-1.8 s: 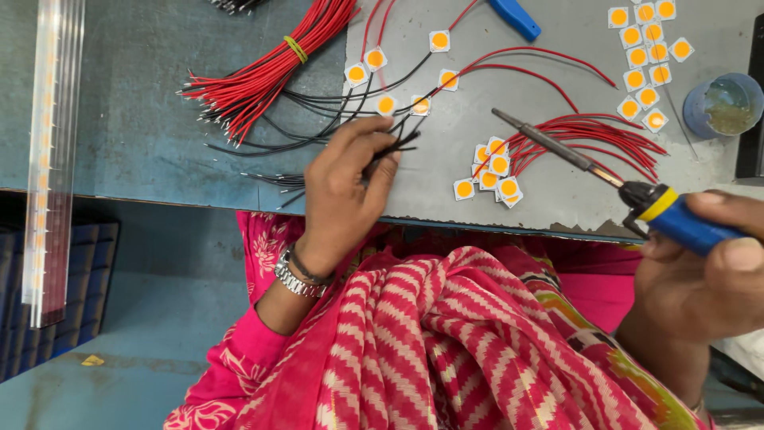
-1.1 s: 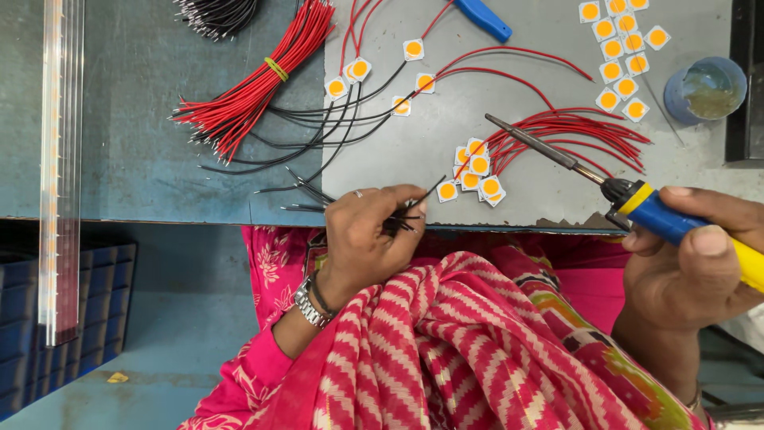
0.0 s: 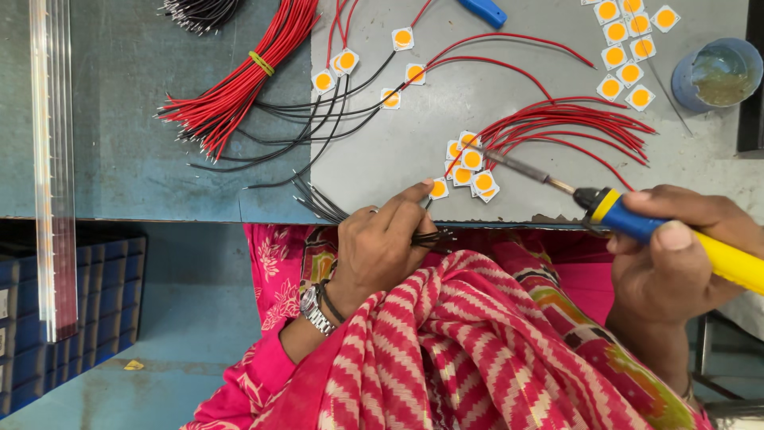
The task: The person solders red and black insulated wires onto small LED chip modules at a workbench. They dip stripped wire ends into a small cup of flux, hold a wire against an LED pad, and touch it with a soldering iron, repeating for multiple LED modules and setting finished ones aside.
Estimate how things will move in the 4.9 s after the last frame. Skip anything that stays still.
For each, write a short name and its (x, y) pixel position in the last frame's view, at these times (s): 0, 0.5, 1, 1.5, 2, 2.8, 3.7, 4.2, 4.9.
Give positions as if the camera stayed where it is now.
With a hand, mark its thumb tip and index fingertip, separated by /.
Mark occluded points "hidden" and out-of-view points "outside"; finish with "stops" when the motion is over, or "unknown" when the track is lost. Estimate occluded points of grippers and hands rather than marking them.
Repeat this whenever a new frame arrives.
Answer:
blue and yellow soldering iron: (606, 207) (562, 236) (551, 238) (557, 237) (550, 239) (599, 221) (537, 98) (484, 104) (470, 104)
small bunch of black wires: (413, 238) (414, 242) (418, 239) (418, 241) (420, 239) (418, 234) (385, 171) (374, 193) (376, 207)
white and yellow LED module: (437, 188) (439, 188) (442, 188) (441, 189) (442, 189) (442, 187) (379, 107) stops
left hand: (425, 216)/(414, 221) (427, 221)/(415, 228) (430, 228)/(419, 229) (430, 225)/(418, 228) (430, 228)/(420, 227) (429, 225)/(419, 220) (405, 160)/(401, 154) (394, 189)/(392, 178) (398, 203)/(397, 190)
right hand: (675, 230)/(652, 214) (603, 242)/(593, 228) (582, 243)/(575, 229) (588, 243)/(579, 229) (577, 244)/(571, 228) (655, 238)/(637, 220) (496, 165)/(511, 131) (433, 188)/(452, 148) (427, 175)/(438, 141)

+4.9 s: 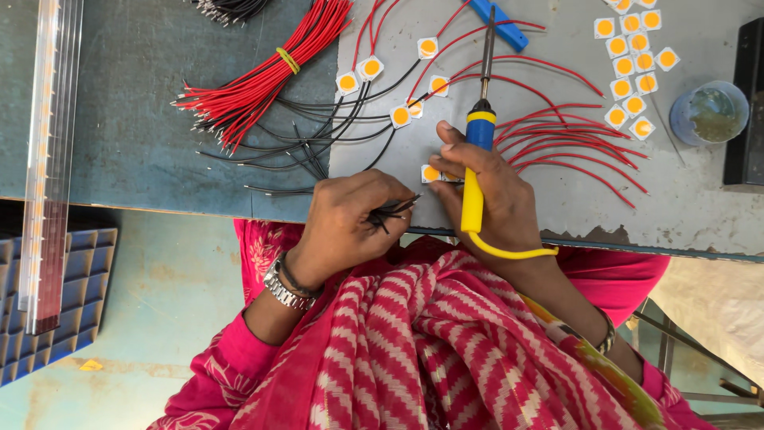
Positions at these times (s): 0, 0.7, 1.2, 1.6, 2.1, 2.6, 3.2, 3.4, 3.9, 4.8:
blue and yellow soldering iron: (481, 119) (501, 143) (621, 174) (637, 212) (564, 223) (545, 222) (550, 224) (543, 223) (522, 236) (580, 141)
small bunch of black wires: (382, 213) (405, 201) (409, 201) (413, 201) (418, 198) (415, 201) (416, 203) (416, 205) (414, 206) (378, 163)
white and yellow LED module: (431, 173) (433, 181) (434, 180) (436, 180) (439, 179) (437, 179) (437, 178) (438, 178) (434, 181) (426, 134)
left hand: (403, 210)/(404, 197) (412, 200)/(414, 183) (416, 203)/(416, 188) (422, 205)/(422, 183) (426, 207)/(426, 181) (425, 212)/(423, 185) (421, 206)/(422, 188) (423, 203)/(425, 187) (422, 203)/(420, 187) (397, 162)/(388, 149)
right hand: (433, 185)/(449, 153) (456, 195)/(472, 170) (635, 234)/(673, 169) (702, 231)/(674, 209) (594, 222)/(594, 213) (565, 217)/(567, 206) (571, 217)/(575, 208) (563, 218)/(569, 206) (540, 232)/(542, 222) (554, 198)/(564, 161)

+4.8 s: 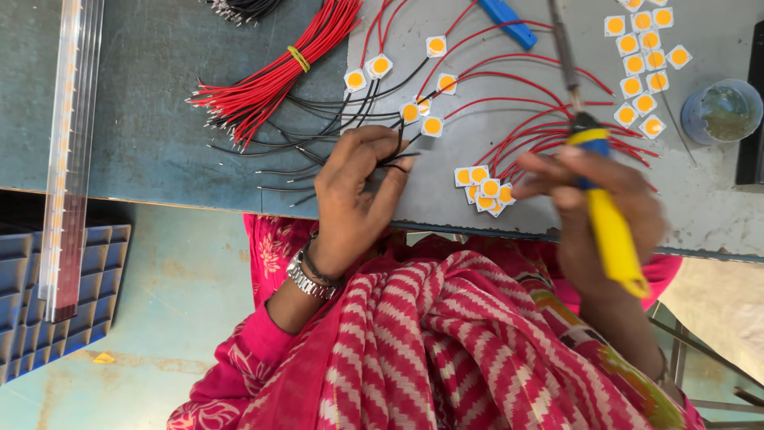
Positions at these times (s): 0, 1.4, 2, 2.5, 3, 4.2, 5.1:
blue and yellow soldering iron: (589, 140) (482, 132) (489, 128) (585, 170) (565, 230) (551, 221) (601, 206)
small bunch of black wires: (386, 161) (389, 198) (405, 204) (402, 198) (403, 200) (407, 201) (412, 201)
white and yellow LED module: (463, 177) (441, 168) stops
left hand: (404, 160)/(396, 147) (411, 187)/(410, 178) (421, 194)/(425, 179) (419, 191)/(430, 173) (419, 192)/(415, 187) (421, 193)/(431, 173) (422, 189)/(434, 169)
right hand: (562, 197)/(572, 159) (449, 186)/(461, 152) (458, 183)/(468, 148) (584, 211)/(611, 175) (600, 237)/(596, 225) (580, 228)/(576, 213) (646, 208)/(635, 189)

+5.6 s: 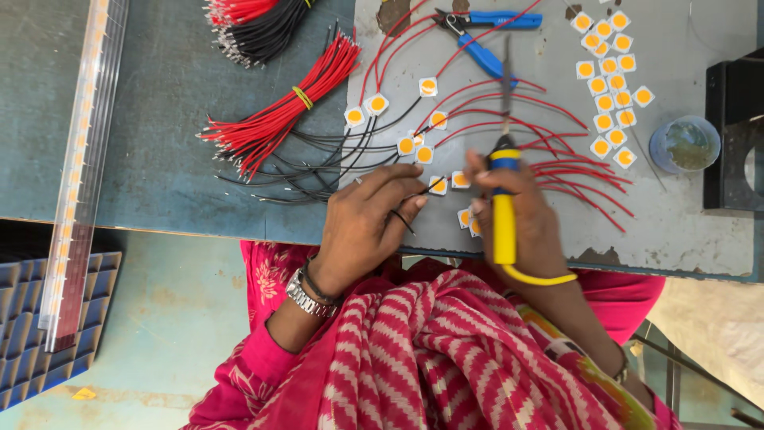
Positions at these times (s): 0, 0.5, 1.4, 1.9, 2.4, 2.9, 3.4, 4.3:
blue and yellow soldering iron: (505, 158) (497, 169) (483, 172) (488, 172) (523, 175) (627, 204) (585, 253) (534, 259)
small bunch of black wires: (398, 209) (397, 199) (400, 232) (400, 247) (402, 247) (410, 244) (403, 238) (413, 240)
white and yellow LED module: (461, 179) (458, 187) (457, 201) (449, 211) stops
left hand: (424, 201)/(419, 186) (414, 194)/(413, 184) (419, 225)/(422, 214) (418, 237)/(414, 232) (421, 235)/(412, 231) (423, 231)/(419, 224) stops
right hand: (478, 203)/(490, 183) (455, 212)/(476, 187) (450, 208)/(468, 188) (454, 220)/(472, 193) (474, 219)/(507, 196) (650, 259)/(660, 205) (617, 259)/(612, 246) (547, 267)/(551, 245)

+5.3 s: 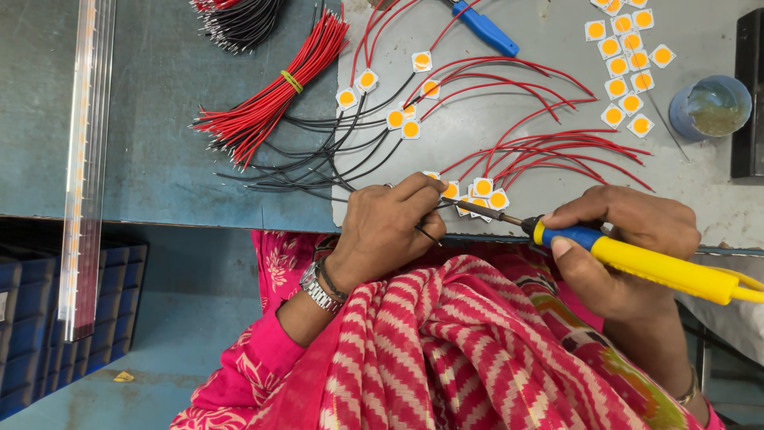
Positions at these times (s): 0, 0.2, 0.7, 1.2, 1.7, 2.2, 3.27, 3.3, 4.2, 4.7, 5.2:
blue and yellow soldering iron: (543, 232) (566, 232) (557, 232) (544, 239) (567, 233) (562, 151) (503, 152) (502, 152) (640, 187) (617, 239) (581, 240)
small bunch of black wires: (421, 222) (421, 223) (423, 224) (424, 224) (423, 224) (403, 195) (414, 224) (414, 224) (431, 237) (439, 235) (445, 234)
white and yellow LED module: (431, 177) (431, 177) (431, 177) (431, 177) (431, 177) (422, 157) (421, 149) stops
white and yellow LED module: (450, 190) (450, 189) (450, 189) (452, 190) (450, 190) (443, 155) (439, 147) stops
left hand: (431, 209)/(433, 197) (430, 209)/(434, 198) (432, 209)/(434, 199) (433, 209)/(436, 199) (433, 209)/(436, 196) (425, 186)/(417, 176) (436, 212)/(432, 206) (437, 213)/(432, 209) (441, 216)/(432, 214) (447, 214)/(441, 211) (453, 218)/(446, 209)
right hand: (557, 237)/(561, 216) (583, 236)/(588, 218) (574, 238)/(576, 215) (559, 245)/(562, 220) (583, 242)/(591, 220) (547, 197)/(552, 161) (466, 200)/(479, 176) (467, 201)/(478, 178) (655, 239)/(682, 183) (651, 246)/(652, 236) (597, 243)/(603, 224)

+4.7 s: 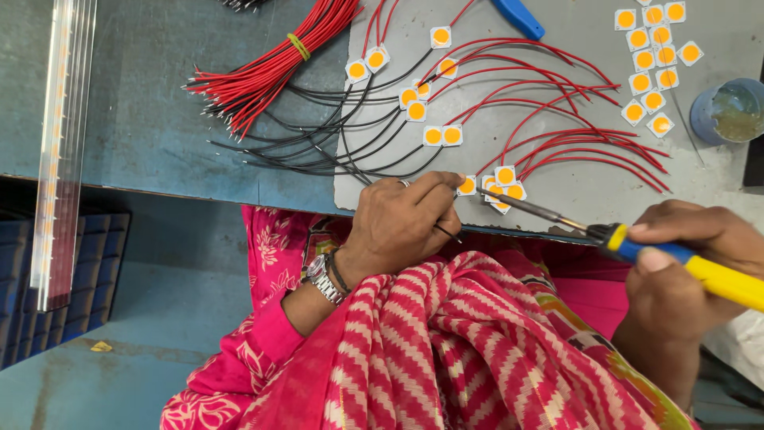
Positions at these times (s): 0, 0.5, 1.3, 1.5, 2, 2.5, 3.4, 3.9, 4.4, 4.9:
blue and yellow soldering iron: (620, 240) (585, 239) (583, 241) (572, 241) (563, 242) (590, 240) (555, 143) (512, 149) (513, 159) (632, 160)
small bunch of black wires: (439, 225) (446, 224) (443, 218) (442, 219) (440, 219) (437, 217) (419, 179) (406, 184) (430, 217) hidden
white and yellow LED module: (467, 185) (470, 185) (468, 184) (468, 184) (465, 185) (462, 185) (467, 138) stops
white and yellow LED module: hidden hidden hidden hidden hidden hidden (491, 178) (470, 187) stops
left hand: (449, 204)/(443, 199) (454, 208)/(448, 198) (454, 208)/(448, 196) (456, 214)/(449, 197) (451, 209)/(445, 199) (445, 205)/(440, 200) (433, 179)/(433, 167) (420, 182)/(418, 173) (442, 214)/(436, 205) (454, 212)/(445, 206)
right hand: (653, 250)/(655, 239) (601, 243)/(608, 224) (595, 247)/(599, 231) (586, 244)/(590, 230) (573, 249)/(576, 235) (603, 249)/(608, 232) (502, 196)/(531, 165) (459, 196)/(490, 168) (470, 199)/(495, 178) (569, 203)/(612, 182)

